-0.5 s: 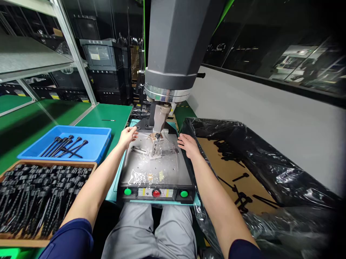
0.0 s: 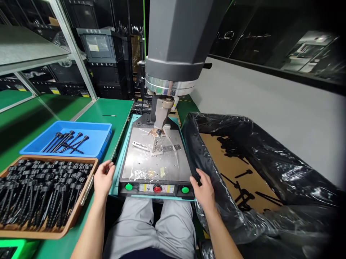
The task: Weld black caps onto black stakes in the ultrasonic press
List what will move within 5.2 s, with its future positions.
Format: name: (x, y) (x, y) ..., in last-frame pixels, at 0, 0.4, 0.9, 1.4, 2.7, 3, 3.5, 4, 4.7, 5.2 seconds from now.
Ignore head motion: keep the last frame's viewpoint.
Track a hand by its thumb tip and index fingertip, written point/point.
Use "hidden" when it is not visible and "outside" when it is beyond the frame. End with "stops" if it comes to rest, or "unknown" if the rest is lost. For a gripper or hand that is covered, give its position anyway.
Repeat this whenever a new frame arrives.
clear plastic film sheet: (155, 152) (155, 152) (155, 152) (155, 152) (157, 179) (158, 192) (157, 196) (152, 197) (151, 209) (151, 209)
black stake with cap: (159, 136) (159, 136) (159, 136) (159, 136) (159, 136) (159, 136) (159, 136) (159, 135) (165, 150) (158, 166)
left hand: (114, 164)/(111, 160) (125, 183)/(121, 172) (126, 185)/(122, 173) (122, 174)/(120, 168) (138, 186)/(136, 176) (138, 195)/(134, 183) (139, 197)/(135, 186) (137, 199)/(133, 184) (135, 188)/(135, 183) (153, 177)/(154, 173)
right hand: (192, 176)/(195, 169) (186, 188)/(193, 175) (185, 189)/(194, 176) (186, 188)/(193, 176) (182, 185)/(186, 176) (181, 195)/(185, 185) (188, 184)/(191, 180) (160, 136)/(160, 129) (162, 151)/(162, 145) (168, 158)/(165, 154)

